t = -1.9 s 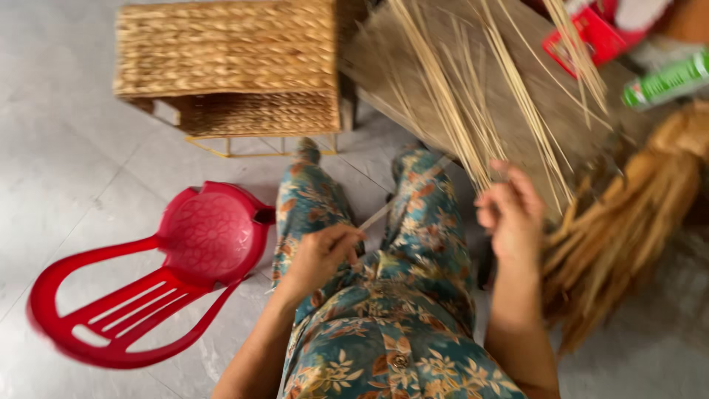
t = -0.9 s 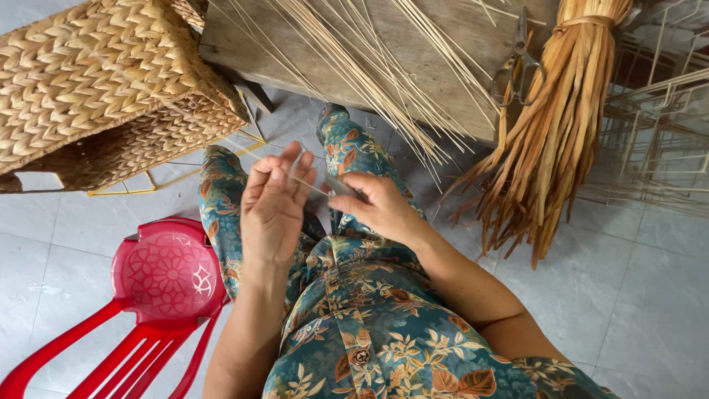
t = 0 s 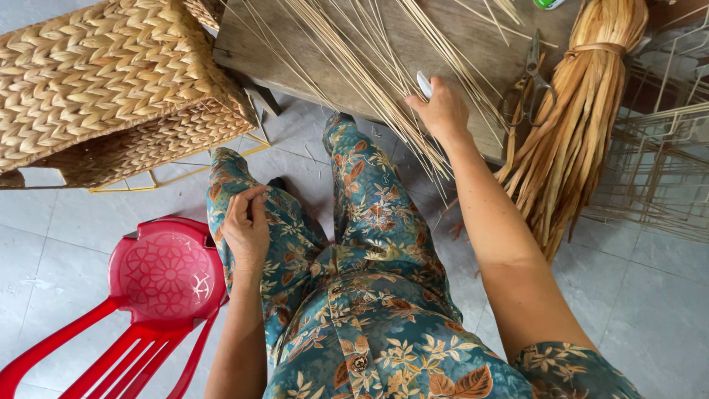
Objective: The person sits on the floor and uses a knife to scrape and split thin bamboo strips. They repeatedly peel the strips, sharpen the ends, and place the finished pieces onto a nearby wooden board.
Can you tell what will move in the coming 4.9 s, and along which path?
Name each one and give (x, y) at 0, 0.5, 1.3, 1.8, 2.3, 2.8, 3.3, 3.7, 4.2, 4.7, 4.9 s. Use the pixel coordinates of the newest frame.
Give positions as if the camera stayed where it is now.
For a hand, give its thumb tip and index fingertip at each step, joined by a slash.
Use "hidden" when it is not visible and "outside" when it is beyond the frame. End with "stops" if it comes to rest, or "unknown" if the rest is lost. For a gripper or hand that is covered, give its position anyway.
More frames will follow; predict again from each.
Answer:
knife with black handle: (430, 94) (432, 83) (483, 66) (492, 58) (502, 73) (505, 98) (477, 177) (428, 217) (384, 206) (359, 222) (323, 227)
thin bamboo strip: hidden hidden hidden (470, 53) (476, 62) (470, 90) (457, 156) (395, 179) (290, 148) (246, 169) (286, 198)
left hand: (257, 195)/(261, 192) (257, 192)/(261, 188) (257, 192)/(260, 187) (258, 193)/(260, 189) (258, 193)/(260, 190) (257, 194)/(259, 191) (254, 193)/(254, 185) (308, 198)/(312, 186) (300, 169)/(310, 155) (246, 203)/(255, 184) (276, 229)/(285, 212)
right hand: (409, 99)/(431, 89) (421, 83)/(432, 77) (470, 64)/(474, 62) (473, 61)/(474, 59) (481, 65)/(480, 62) (479, 90)/(477, 87) (461, 147)/(458, 144) (409, 193)/(403, 193) (369, 193)/(357, 183) (351, 214)/(332, 193) (324, 233)/(304, 189)

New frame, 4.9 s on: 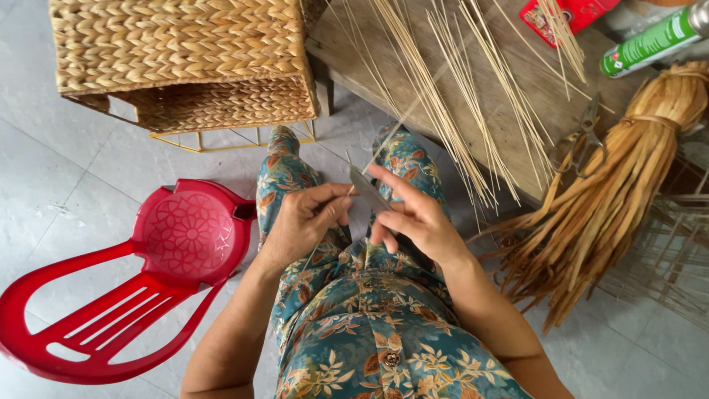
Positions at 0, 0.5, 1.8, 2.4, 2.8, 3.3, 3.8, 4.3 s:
knife with black handle: (385, 211) (446, 181) (470, 204) (389, 199) (473, 180) (478, 187) (386, 221) (433, 211)
thin bamboo strip: (361, 175) (373, 199) (293, 175) (373, 188) (378, 191) (295, 171) (315, 156) (337, 164)
left hand: (347, 199)/(357, 187) (317, 240)/(330, 229) (267, 136)/(267, 118) (361, 199)/(364, 190) (329, 221)/(336, 216) (288, 161)/(292, 160) (308, 154)/(309, 157) (285, 162)/(288, 160)
right hand: (386, 216)/(376, 174) (441, 177)/(430, 152) (477, 181)/(458, 176) (382, 194)/(376, 152) (473, 165)/(466, 135) (487, 167)/(482, 140) (381, 237)/(375, 189) (428, 191)/(424, 155)

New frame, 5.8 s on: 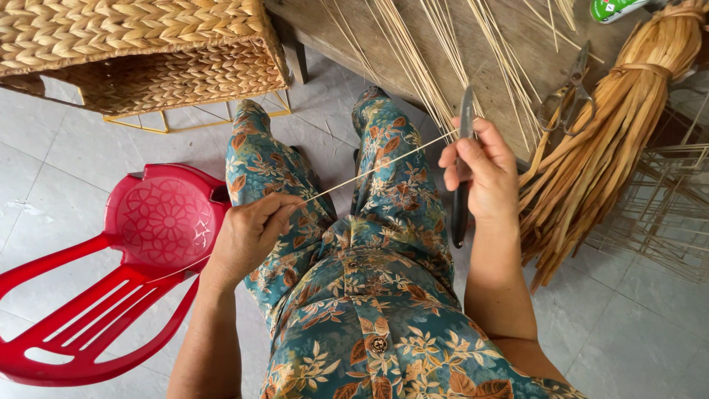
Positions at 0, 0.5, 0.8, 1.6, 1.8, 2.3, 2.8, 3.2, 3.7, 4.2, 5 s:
knife with black handle: (463, 166) (391, 192) (415, 169) (389, 190) (416, 172) (498, 181) (408, 200) (451, 176) (423, 219) (399, 240) (517, 235)
thin bamboo strip: (312, 198) (322, 195) (338, 189) (329, 193) (335, 188) (299, 219) (385, 206) (368, 211) (370, 235) (379, 245) (336, 287)
left hand: (290, 207)/(298, 201) (320, 198)/(327, 191) (327, 198)/(331, 190) (328, 197)/(330, 191) (320, 199)/(323, 195) (322, 206)/(325, 202) (375, 219)/(376, 216) (350, 234)/(351, 235) (356, 253)/(363, 254) (371, 269)/(375, 265) (333, 296)/(337, 288)
right hand: (465, 140)/(458, 124) (389, 190)/(382, 146) (408, 166)/(399, 142) (386, 188)/(378, 156) (408, 167)/(401, 147) (506, 144)/(517, 113) (406, 203)/(395, 177) (448, 168)/(434, 153) (425, 222)/(406, 183) (396, 243)/(383, 226) (533, 210)/(531, 181)

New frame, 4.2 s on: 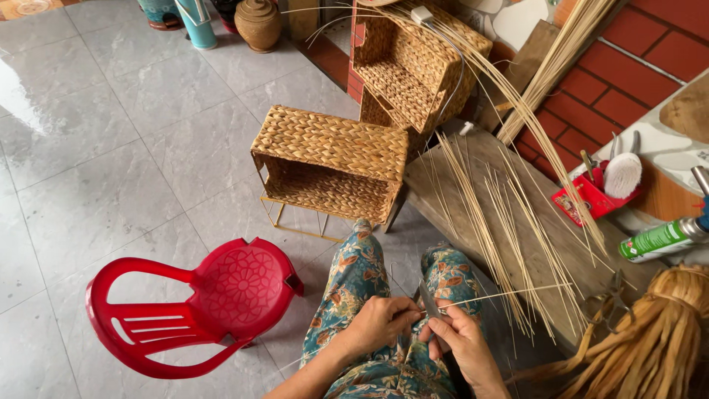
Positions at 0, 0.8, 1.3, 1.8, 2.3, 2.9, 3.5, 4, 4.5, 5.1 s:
knife with black handle: (436, 321) (535, 362) (444, 365) (497, 360) (537, 369) (485, 343) (493, 357) (500, 344) (506, 343) (500, 360)
thin bamboo strip: (424, 310) (388, 314) (434, 333) (417, 331) (400, 310) (403, 318) (389, 301) (402, 302) stops
left hand: (417, 316)/(418, 320) (385, 318)/(387, 319) (413, 342)/(417, 339) (397, 332)/(402, 329) (385, 313)/(392, 312) (381, 319)/(387, 319) (373, 305)/(379, 303) stops
right hand: (435, 320)/(427, 307) (550, 339)/(550, 317) (445, 361)/(441, 330) (499, 343)/(494, 323) (548, 345)/(557, 317) (487, 330)/(483, 309) (500, 339)/(507, 307) (512, 326)/(525, 290) (520, 327)/(538, 299) (516, 335)/(527, 305)

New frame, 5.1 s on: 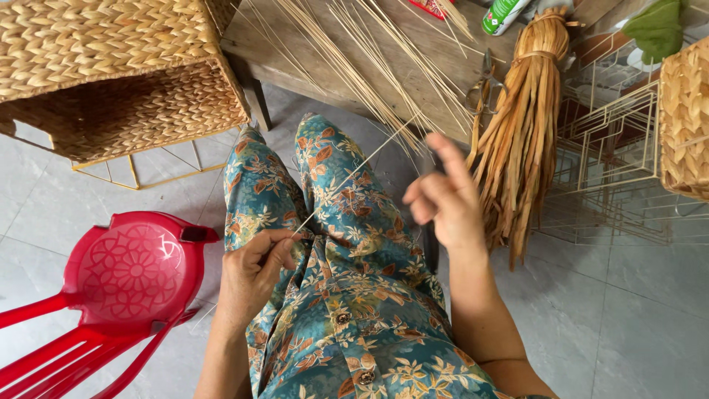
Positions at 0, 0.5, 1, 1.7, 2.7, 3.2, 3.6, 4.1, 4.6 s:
knife with black handle: (428, 211) (387, 215) (436, 199) (388, 210) (356, 235) (393, 201) (428, 200) (360, 235) (372, 213)
thin bamboo strip: (308, 219) (320, 230) (317, 231) (318, 232) (329, 230) (313, 234) (306, 237) (332, 232) (238, 213)
left hand: (288, 242)/(295, 235) (303, 246)/(310, 241) (294, 250)/(300, 243) (299, 249)/(305, 243) (311, 247)/(317, 240) (299, 249)/(305, 243) (294, 249)/(299, 243) (311, 247)/(318, 242) (223, 217)/(227, 215)
right hand: (431, 179)/(430, 142) (382, 201)/(369, 181) (439, 165)/(428, 150) (383, 196)/(368, 183) (350, 229)/(331, 212) (389, 186)/(375, 176) (431, 165)/(422, 146) (356, 227)/(337, 208) (368, 205)/(351, 197)

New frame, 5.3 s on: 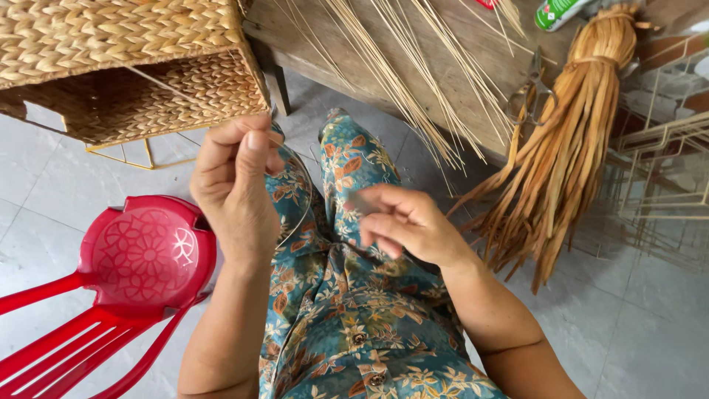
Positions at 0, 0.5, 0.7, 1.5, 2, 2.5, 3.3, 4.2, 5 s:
knife with black handle: (382, 222) (375, 168) (401, 79) (445, 58) (487, 80) (498, 88) (447, 190) (401, 199) (400, 247)
thin bamboo strip: (277, 142) (310, 85) (384, 79) hidden hidden hidden hidden hidden hidden
thin bamboo strip: hidden hidden hidden hidden (472, 83) (473, 81) (375, 112) (182, 171) (278, 229)
left hand: (250, 136)/(254, 128) (269, 79)/(269, 58) (285, 124)/(285, 110) (300, 148)/(304, 140) (300, 146)/(304, 140) (298, 147)/(302, 141) (298, 151)/(301, 139) (187, 177)/(183, 152) (290, 227)/(286, 215)
right hand: (370, 218)/(350, 205) (352, 162)/(348, 165) (384, 93)/(391, 97) (431, 64)/(442, 61) (473, 83)/(481, 83) (476, 76)/(477, 75) (420, 170)/(417, 171) (391, 194)/(381, 197) (397, 209)/(367, 207)

